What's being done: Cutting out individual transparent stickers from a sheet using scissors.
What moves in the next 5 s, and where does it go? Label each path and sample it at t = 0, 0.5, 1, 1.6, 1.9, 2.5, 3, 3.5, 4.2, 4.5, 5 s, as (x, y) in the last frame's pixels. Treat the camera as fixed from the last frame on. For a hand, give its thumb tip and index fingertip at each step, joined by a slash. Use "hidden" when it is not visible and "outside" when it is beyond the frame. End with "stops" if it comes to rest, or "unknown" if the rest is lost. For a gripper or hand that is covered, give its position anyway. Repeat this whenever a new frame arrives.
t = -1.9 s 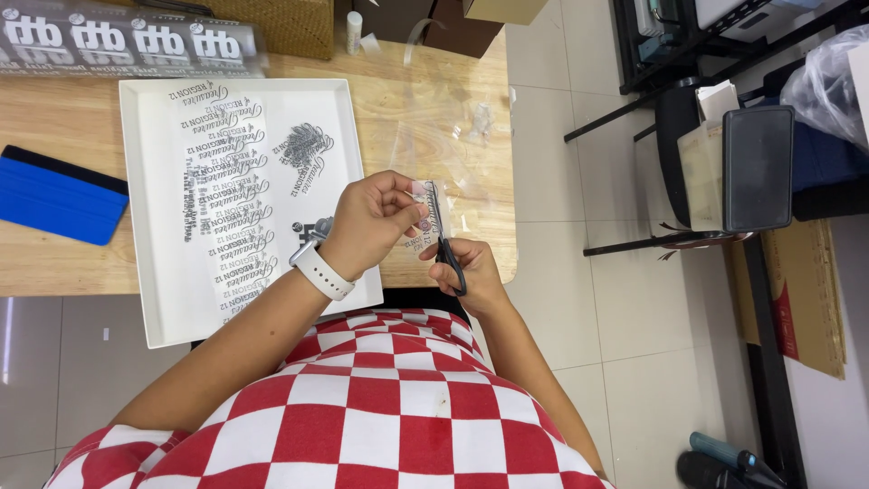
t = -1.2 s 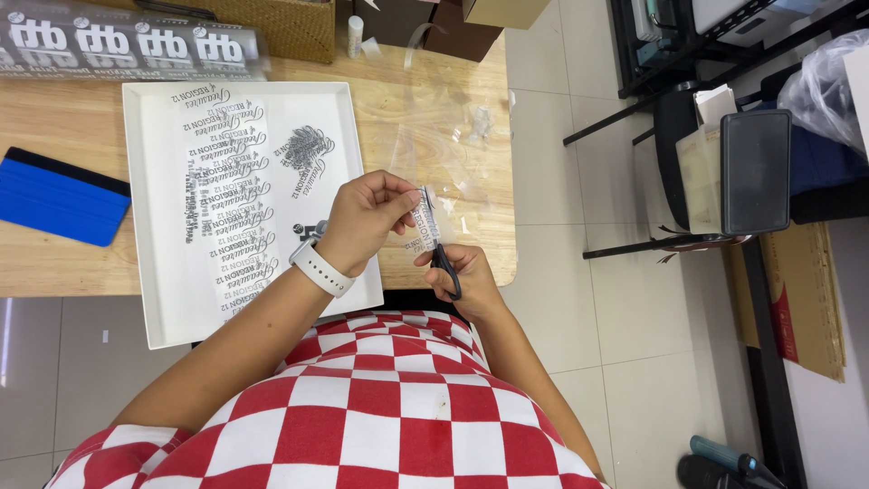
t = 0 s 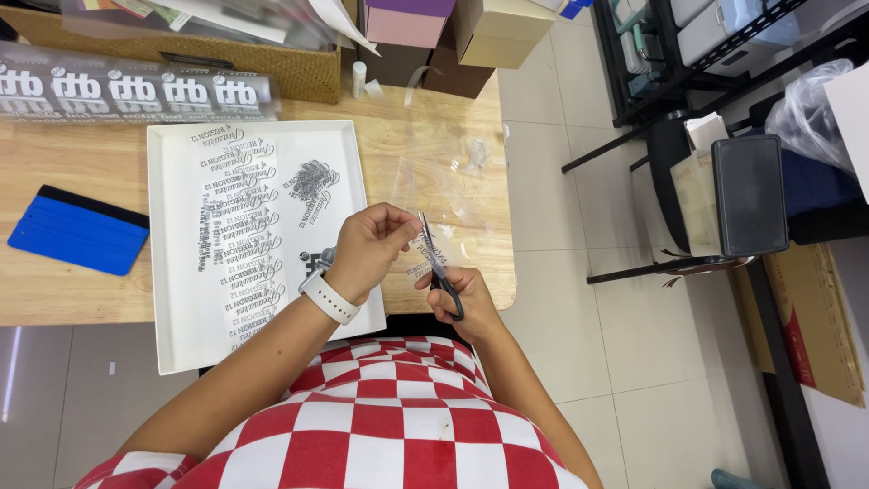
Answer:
black-handled scissors: (436, 270) (443, 264) (440, 268) (439, 264) (440, 265) (449, 265) (447, 264) (442, 266) (465, 240) (463, 234) (461, 234)
clear Region 12 sticker: (418, 259) (426, 254) (423, 259) (421, 255) (423, 258) (426, 262) (427, 260) (425, 267) (420, 274) (422, 267) (399, 234)
clear Region 12 sticker: (433, 249) (446, 215) (440, 212) (442, 207) (447, 215) (453, 237) (457, 240) (447, 248) (429, 263) stops
left hand: (417, 226)/(416, 224) (430, 237)/(431, 229) (428, 229)/(430, 230) (428, 227)/(430, 227) (429, 234)/(432, 232) (432, 239)/(436, 236) (433, 248)/(434, 238) (430, 253)/(424, 252) (412, 269)/(413, 259) (419, 252)/(421, 252) (398, 210)/(403, 208)
right hand: (424, 293)/(421, 285) (433, 279)/(424, 276) (426, 282)/(421, 276) (414, 282)/(418, 274) (419, 283)/(423, 277) (433, 287)/(432, 278) (431, 283)/(433, 278) (422, 278)/(428, 280) (440, 246)/(450, 243) (440, 241)/(447, 239) (434, 254)/(446, 236)

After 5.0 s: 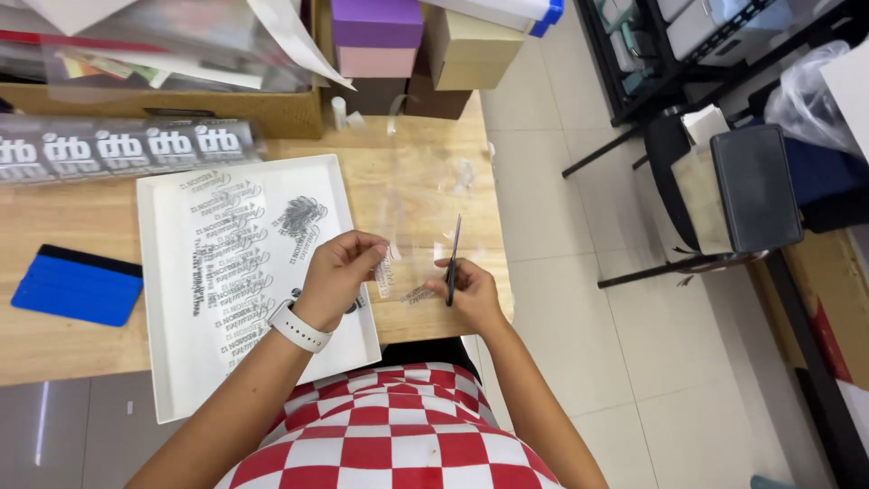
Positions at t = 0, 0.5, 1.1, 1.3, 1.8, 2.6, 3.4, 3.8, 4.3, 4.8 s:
black-handled scissors: (452, 264) (422, 300) (423, 298) (423, 298) (425, 299) (427, 298) (434, 303) (435, 300) (443, 294) (454, 296)
clear Region 12 sticker: (386, 272) (402, 279) (404, 287) (406, 287) (403, 282) (399, 278) (397, 283) (399, 287) (413, 268) (421, 266)
left hand: (383, 248)/(388, 246) (402, 258)/(402, 249) (407, 267)/(407, 255) (406, 266)/(407, 253) (395, 259)/(393, 252) (396, 257)/(397, 249) (404, 260)/(405, 250) (406, 265)/(407, 255) (415, 273)/(411, 249) (425, 272)/(426, 242)
right hand: (427, 286)/(438, 266) (407, 332)/(405, 309) (403, 327)/(415, 321) (406, 327)/(415, 323) (413, 330)/(409, 313) (411, 330)/(413, 314) (426, 337)/(422, 317) (423, 335)/(421, 315) (424, 322)/(428, 307) (444, 322)/(436, 308)

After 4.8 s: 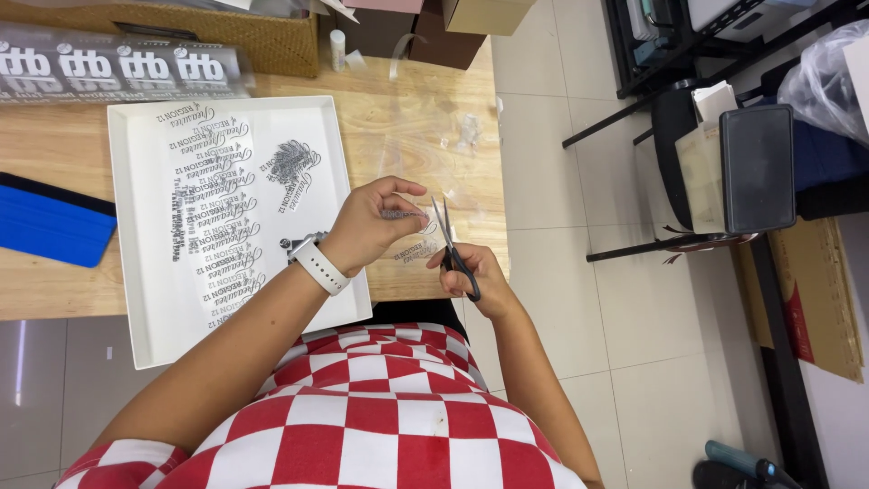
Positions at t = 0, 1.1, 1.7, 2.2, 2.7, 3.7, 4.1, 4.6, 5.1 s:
black-handled scissors: (451, 251) (442, 256) (442, 255) (435, 260) (437, 259) (445, 260) (445, 255) stops
clear Region 12 sticker: (418, 217) (411, 203) (415, 202) (420, 202) (422, 202) (411, 216) (430, 229) (431, 229) (424, 217)
left hand: (422, 224)/(425, 192) (411, 211)/(405, 197) (410, 208)/(405, 194) (413, 194)/(416, 188) (409, 195)/(412, 190) (415, 226)/(420, 204) (423, 232)/(426, 224) (427, 234)/(426, 229) (414, 222)/(417, 217)
right hand: (439, 277)/(431, 264) (426, 284)/(423, 269) (428, 287)/(426, 267) (425, 297)/(422, 272) (430, 293)/(423, 274) (438, 286)/(429, 274) (439, 277)/(426, 267) (434, 276)/(425, 267) (429, 278)/(431, 264)

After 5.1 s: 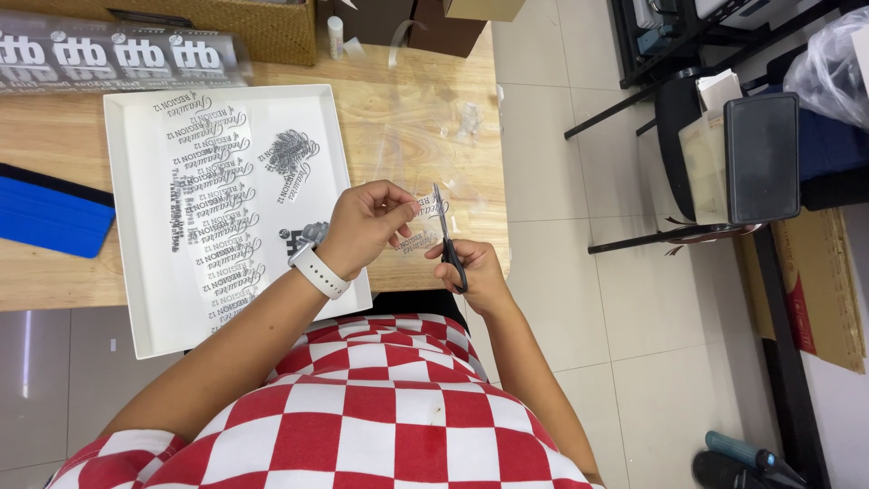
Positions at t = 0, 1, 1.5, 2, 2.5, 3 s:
black-handled scissors: (448, 243) (446, 237) (445, 238) (445, 233) (466, 219) (478, 216)
clear Region 12 sticker: (424, 206) (418, 224) (414, 221) (393, 204) (271, 167) (290, 165)
left hand: (413, 211)/(416, 206) (417, 217)/(424, 212) (416, 225)/(418, 208) (390, 199)/(393, 187) (274, 169)/(254, 143) (409, 264)/(415, 240)
right hand: (429, 268)/(431, 254) (434, 267)/(429, 250) (429, 268)/(433, 254) (428, 253)/(436, 236) (446, 232)/(454, 222) (459, 229)/(462, 221)

